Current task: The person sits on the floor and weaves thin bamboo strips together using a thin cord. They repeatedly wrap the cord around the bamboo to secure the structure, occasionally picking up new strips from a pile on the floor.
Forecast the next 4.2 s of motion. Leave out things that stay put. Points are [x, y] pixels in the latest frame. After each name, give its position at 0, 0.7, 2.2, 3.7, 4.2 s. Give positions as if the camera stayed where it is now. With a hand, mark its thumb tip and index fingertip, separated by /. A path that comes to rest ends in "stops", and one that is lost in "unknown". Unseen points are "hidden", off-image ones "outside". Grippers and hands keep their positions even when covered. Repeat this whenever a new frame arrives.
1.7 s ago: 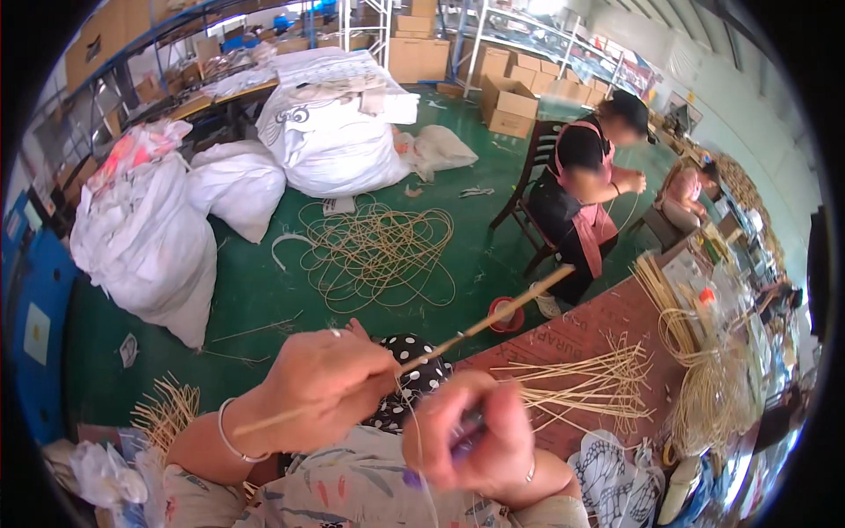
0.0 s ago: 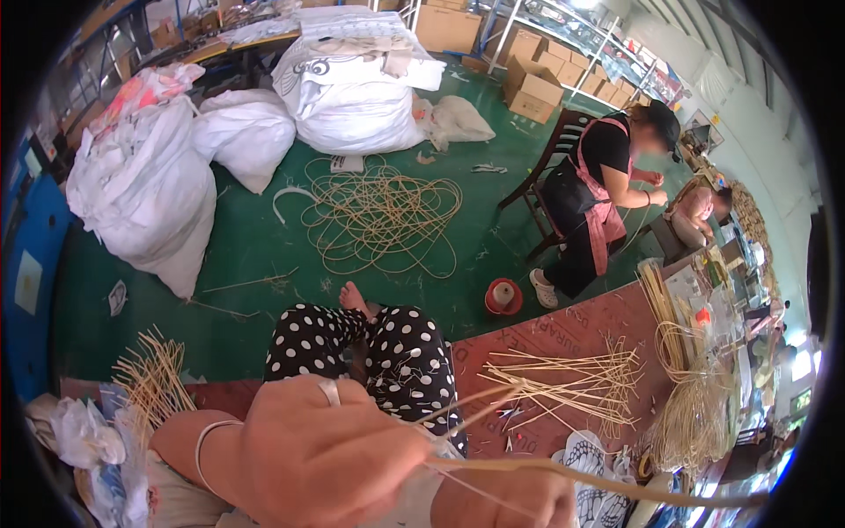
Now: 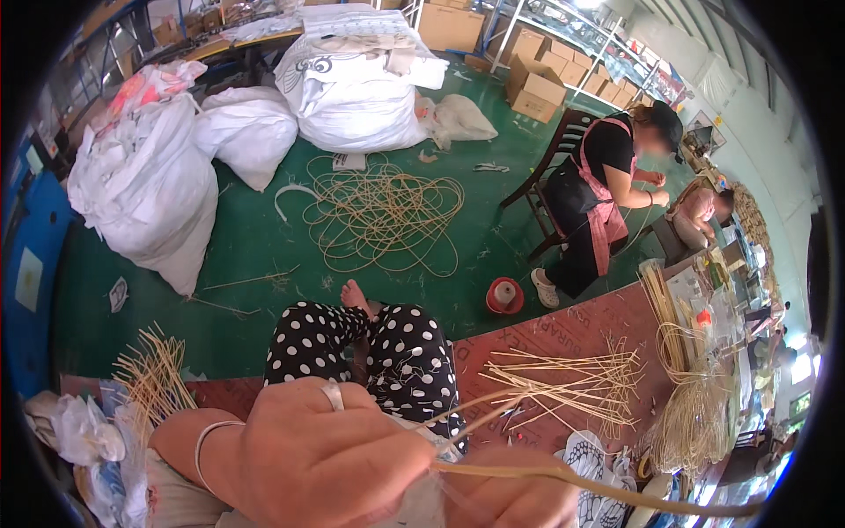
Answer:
tied bamboo strip frame: [442, 462] [399, 334] [423, 358] [541, 397] [543, 400]
thin white cord: [462, 502] [405, 432] hidden hidden hidden
left hand: [405, 463]/[420, 444] [390, 352]/[391, 344] [398, 357]/[416, 347] [200, 346]/[194, 348] [214, 361]/[202, 356]
right hand: outside [404, 418]/[409, 407] [451, 364]/[460, 350] [556, 405]/[553, 414] [560, 407]/[557, 415]

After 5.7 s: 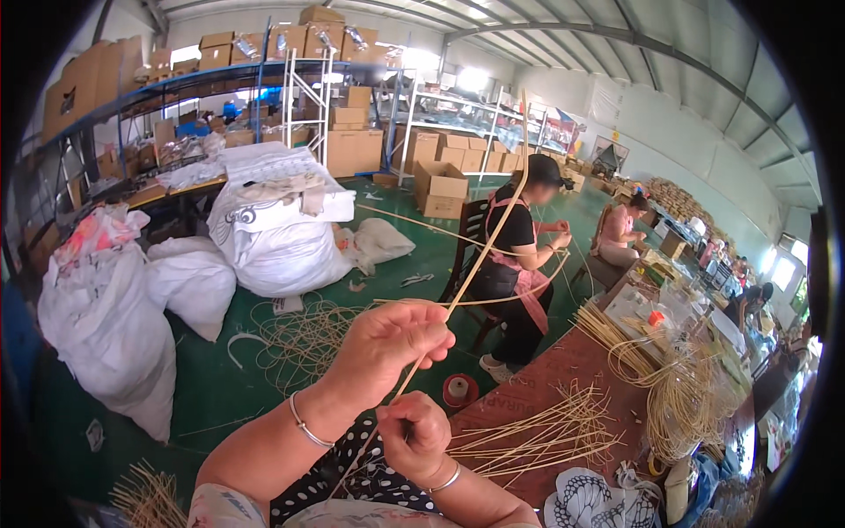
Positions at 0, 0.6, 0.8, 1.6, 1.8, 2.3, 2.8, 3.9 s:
tied bamboo strip frame: [446, 312] [426, 324] [434, 333] [419, 389] [415, 402] [406, 434] [389, 447] [392, 452]
thin white cord: hidden hidden hidden hidden hidden [387, 492] [389, 500] [373, 510]
purple thread snips: [407, 429] [390, 454] [391, 460] hidden hidden hidden hidden [388, 443]
left hand: [437, 330]/[444, 304] [391, 338]/[443, 320] [391, 346]/[440, 322] outside outside [382, 453]/[378, 443] [378, 452]/[375, 444] [368, 466]/[364, 459]
right hand: [382, 411]/[392, 411] [360, 433]/[368, 435] [360, 437]/[368, 437] outside outside [382, 459]/[377, 450] [390, 477]/[386, 460] [373, 461]/[370, 457]

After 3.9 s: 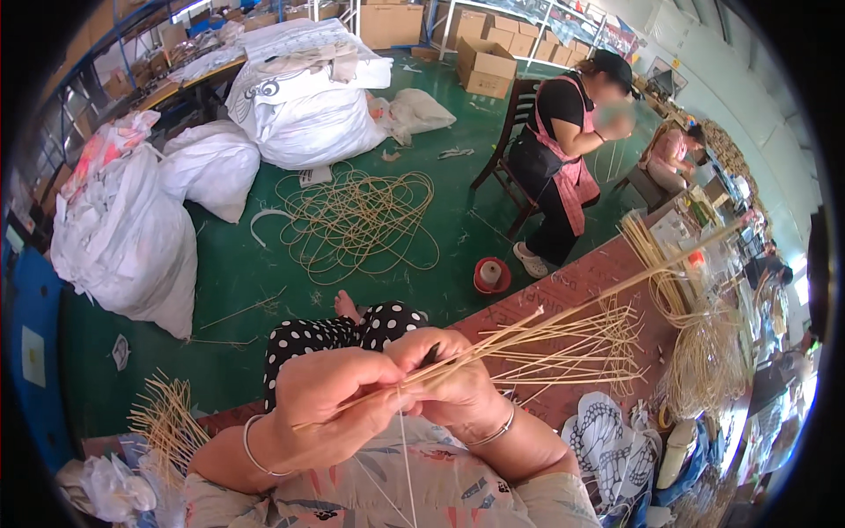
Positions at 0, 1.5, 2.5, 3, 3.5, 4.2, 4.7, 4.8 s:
tied bamboo strip frame: [436, 371] hidden [396, 319] [385, 352] [372, 330] [365, 318] [332, 324] [331, 332]
thin white cord: [405, 459] hidden [482, 473] [397, 433] [392, 398] [382, 422] [350, 416] [348, 423]
purple thread snips: [430, 355] [579, 367] [434, 416] hidden hidden hidden [389, 440] [387, 431]
right hand: [408, 381]/[404, 374] [614, 351]/[609, 356] [496, 351]/[445, 421] [373, 371]/[372, 360] [401, 480]/[395, 467] [370, 339]/[370, 336] [370, 425]/[360, 421] [377, 408]/[363, 398]

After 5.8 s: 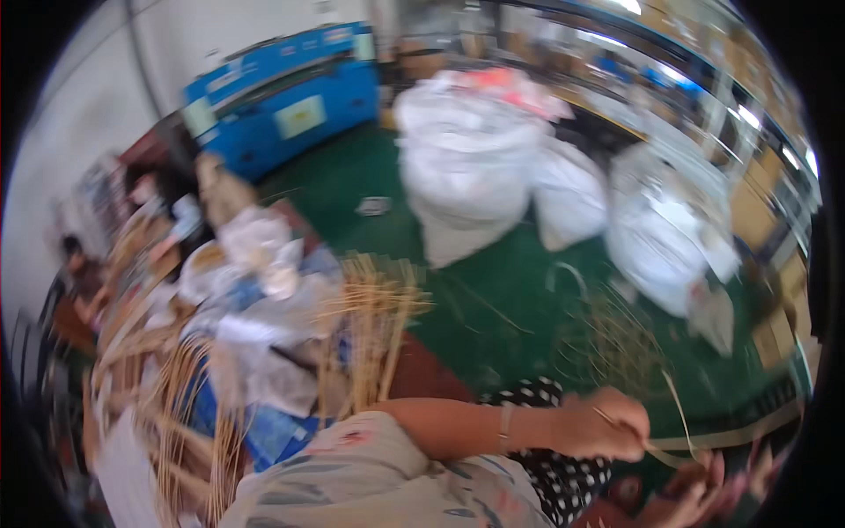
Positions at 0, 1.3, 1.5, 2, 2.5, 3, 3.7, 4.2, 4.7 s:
tied bamboo strip frame: [667, 455] [647, 490] [646, 493] [641, 497] [636, 501] [644, 481] [626, 505] [635, 476] [646, 518]
thin white cord: hidden hidden hidden hidden outside [607, 521] outside [595, 521] outside
left hand: [633, 455]/[630, 449] [621, 493]/[634, 480] [630, 492]/[631, 484] outside [625, 502]/[636, 493] [648, 483]/[657, 476] [613, 513]/[616, 502] [623, 482]/[631, 471] [629, 511]/[646, 499]
right hand: [705, 476]/[715, 465] [651, 505]/[656, 494] [648, 502]/[658, 494] outside [628, 487]/[627, 486] [612, 488]/[632, 473] [629, 503]/[640, 483] [649, 474]/[651, 473] outside

